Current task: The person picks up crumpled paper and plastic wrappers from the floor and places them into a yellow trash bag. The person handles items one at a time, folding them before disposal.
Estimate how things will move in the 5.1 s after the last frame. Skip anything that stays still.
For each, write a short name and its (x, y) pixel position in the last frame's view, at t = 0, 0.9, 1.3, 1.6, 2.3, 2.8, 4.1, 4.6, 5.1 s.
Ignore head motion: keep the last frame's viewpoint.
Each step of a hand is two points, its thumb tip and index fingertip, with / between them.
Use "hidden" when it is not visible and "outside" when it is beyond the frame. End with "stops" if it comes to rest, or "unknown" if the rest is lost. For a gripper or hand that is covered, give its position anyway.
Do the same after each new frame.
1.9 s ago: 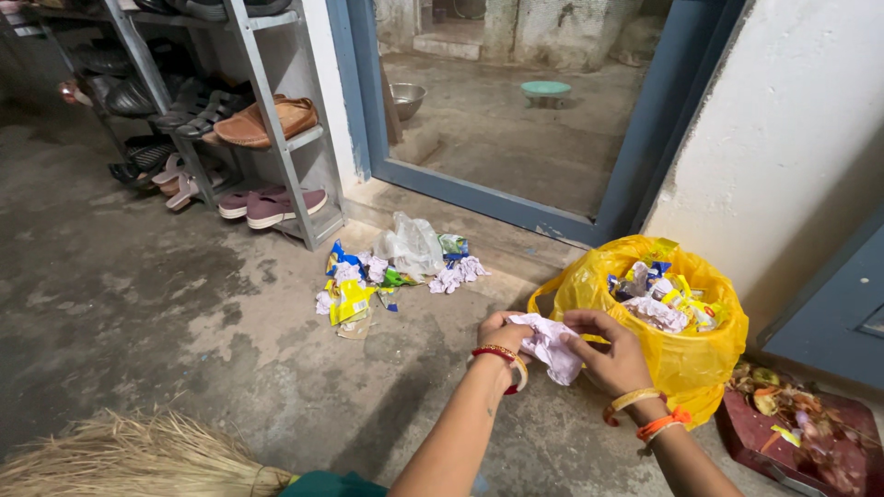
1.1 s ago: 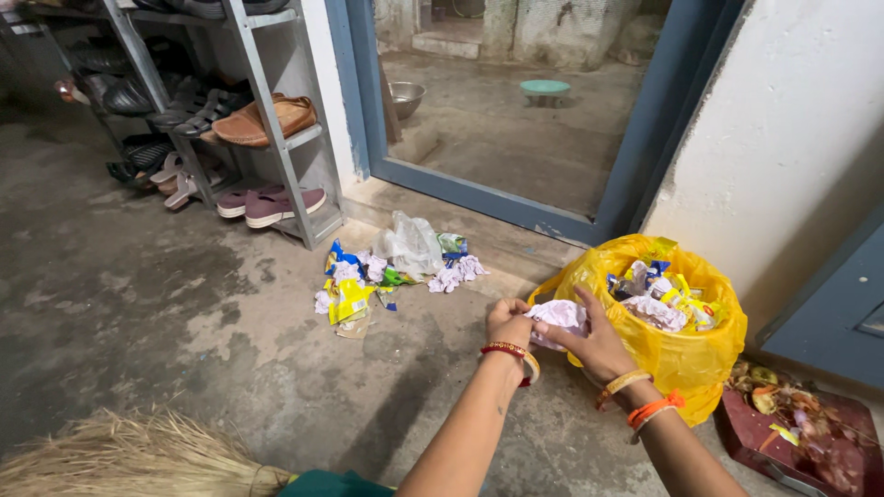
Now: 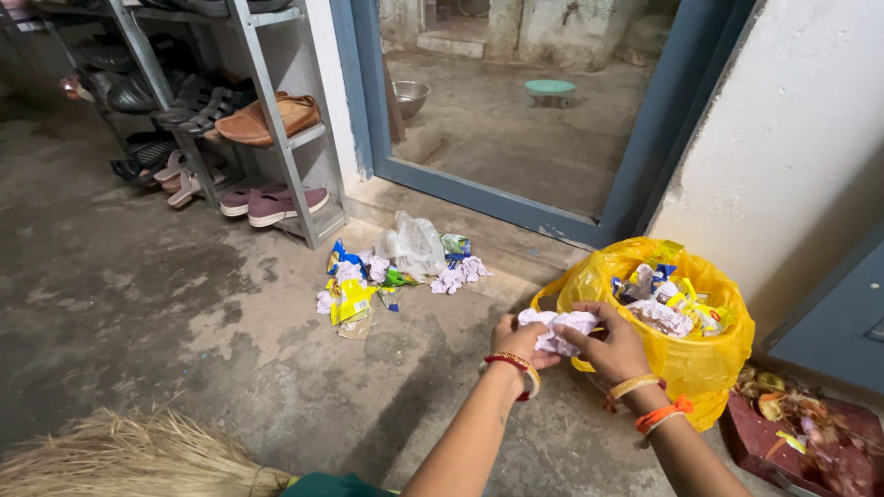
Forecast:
crumpled pale lilac paper: (558, 329) (556, 330) (569, 340) (564, 328) (561, 343) (575, 343) (560, 335) (572, 347) (553, 331)
left hand: (544, 326)/(532, 318) (553, 324)/(548, 313) (564, 336)/(550, 325) (554, 332)/(536, 318) (550, 326)/(546, 317) (576, 324)/(568, 332) (549, 328)/(545, 322) (560, 340)/(556, 329) (544, 329)/(538, 324)
right hand: (562, 331)/(576, 309) (571, 338)/(570, 325) (576, 342)/(573, 326) (568, 326)/(587, 311) (560, 335)/(559, 326) (590, 333)/(587, 322) (566, 337)/(569, 322) (572, 340)/(577, 303) (565, 331)/(574, 323)

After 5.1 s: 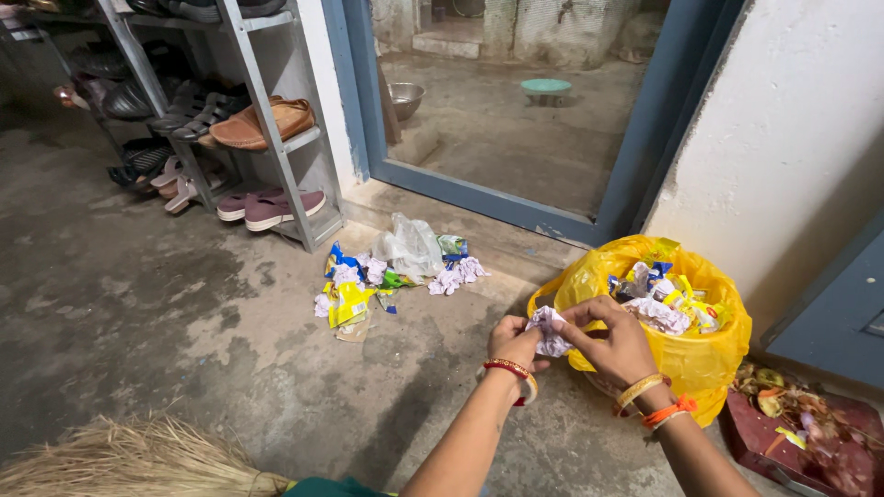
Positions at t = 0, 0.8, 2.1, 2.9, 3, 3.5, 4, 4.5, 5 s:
crumpled pale lilac paper: (548, 331) (561, 334) (557, 307) (559, 336) (555, 343) (554, 337) (563, 342) (566, 344) (570, 340)
left hand: (540, 329)/(534, 325) (566, 329)/(561, 320) (550, 317)/(539, 313) (545, 322)/(543, 307) (541, 325)/(539, 313) (545, 331)/(540, 314) (560, 331)/(549, 319) (557, 332)/(551, 330) (559, 331)/(559, 324)
right hand: (561, 331)/(569, 323) (582, 326)/(584, 314) (585, 312)/(595, 308) (580, 309)/(578, 304) (560, 321)/(565, 313) (563, 338)/(559, 322) (570, 335)/(570, 321) stops

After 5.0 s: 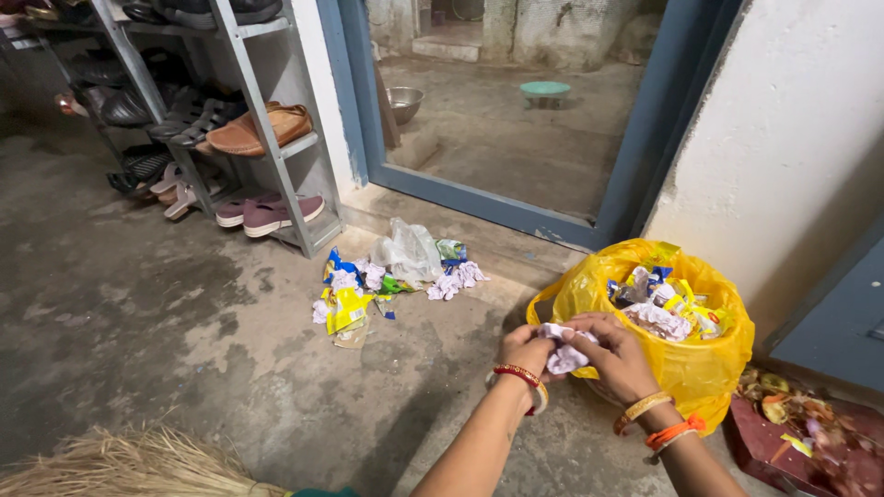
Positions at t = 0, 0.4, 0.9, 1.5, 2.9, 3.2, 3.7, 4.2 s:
crumpled pale lilac paper: (566, 348) (607, 340) (642, 320) (661, 320) stops
left hand: (555, 338)/(556, 331) (601, 344)/(594, 333) (641, 324)/(632, 312) (646, 314)/(646, 306) (524, 335)/(528, 323) (420, 356)/(420, 348) (414, 341)/(413, 337) (424, 346)/(424, 342)
right hand: (571, 341)/(565, 333) (614, 346)/(621, 316) (663, 328)/(671, 301) (684, 326)/(681, 314) (646, 313)/(654, 308) (515, 325)/(517, 318) (444, 319)/(438, 297) (442, 296)/(437, 288)

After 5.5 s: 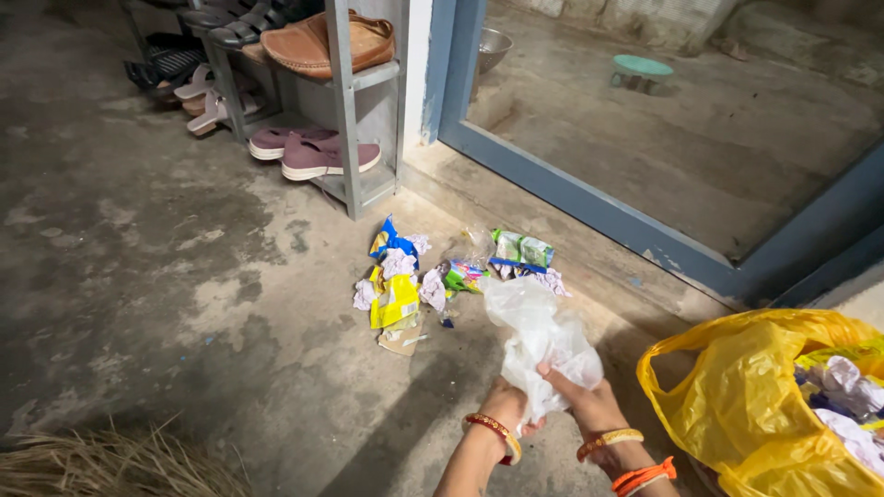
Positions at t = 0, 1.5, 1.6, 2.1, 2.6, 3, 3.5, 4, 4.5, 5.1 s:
translucent white plastic bag: (543, 345) (569, 347) (569, 354) (576, 374) (554, 380) (550, 378) (582, 381) (518, 374) (580, 388) (537, 376)
left hand: (536, 384)/(541, 382) (521, 367)/(519, 357) (517, 367)/(514, 363) (537, 380)/(530, 374) (560, 386)/(538, 366) (543, 388)/(528, 373) (560, 367)/(568, 363) (505, 372)/(498, 360) (563, 391)/(571, 367) (529, 374)/(521, 371)
right hand: (547, 372)/(547, 365) (579, 396)/(572, 380) (606, 373)/(601, 363) (574, 381)/(579, 368) (578, 390)/(574, 360) (557, 388)/(567, 362) (607, 381)/(603, 369) (523, 398)/(537, 392) (594, 386)/(600, 354) (544, 407)/(557, 368)

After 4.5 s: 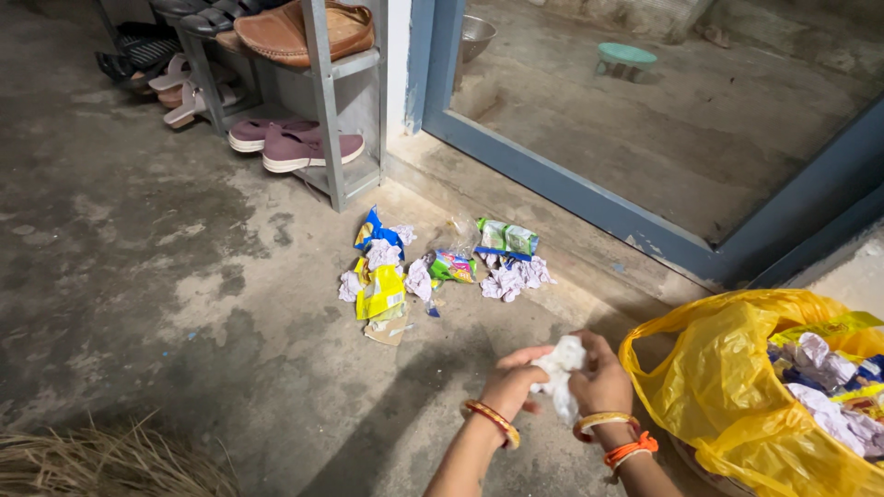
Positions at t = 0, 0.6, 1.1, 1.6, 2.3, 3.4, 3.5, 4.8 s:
translucent white plastic bag: (561, 373) (519, 363) (564, 357) (554, 354) (557, 365) (687, 423) (717, 429) (869, 431)
left hand: (544, 376)/(552, 353) (511, 361)/(503, 358) (552, 365)/(529, 338) (529, 360)/(524, 349) (555, 371)/(549, 348) (676, 437)/(668, 375) (713, 452)/(695, 384) outside/(865, 455)
right hand: (575, 370)/(580, 338) (524, 393)/(537, 354) (573, 364)/(579, 353) (561, 362)/(577, 325) (574, 367)/(584, 374) (714, 401)/(704, 388) (745, 411)/(736, 396) (862, 456)/(877, 418)

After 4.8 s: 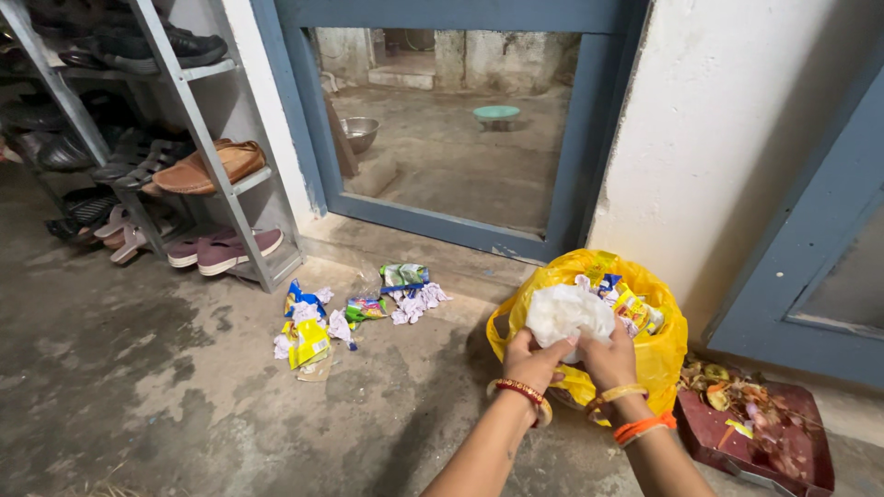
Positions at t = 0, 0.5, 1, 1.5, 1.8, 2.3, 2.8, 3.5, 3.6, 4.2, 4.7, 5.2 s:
translucent white plastic bag: (568, 318) (560, 330) (596, 339) (595, 327) (611, 324) (600, 314) (590, 314) (591, 317) (591, 318) (593, 321) (604, 322) (604, 322)
left hand: (573, 339)/(559, 330) (550, 335)/(541, 328) (597, 354)/(583, 336) (580, 333)/(578, 323) (597, 331)/(588, 311) (589, 335)/(594, 329) (593, 336)/(582, 332) (605, 348)/(591, 321) (603, 345)/(589, 321) (569, 340)/(572, 329) (429, 375)/(433, 361) (335, 385)/(332, 375)
right hand: (582, 337)/(587, 312) (582, 337)/(582, 320) (611, 341)/(617, 340) (608, 347)/(616, 327) (627, 332)/(639, 329) (609, 329)/(622, 326) (594, 338)/(588, 289) (602, 359)/(597, 328) (613, 366)/(605, 335) (603, 337)/(600, 302) (485, 333)/(482, 324) (360, 403)/(356, 399)

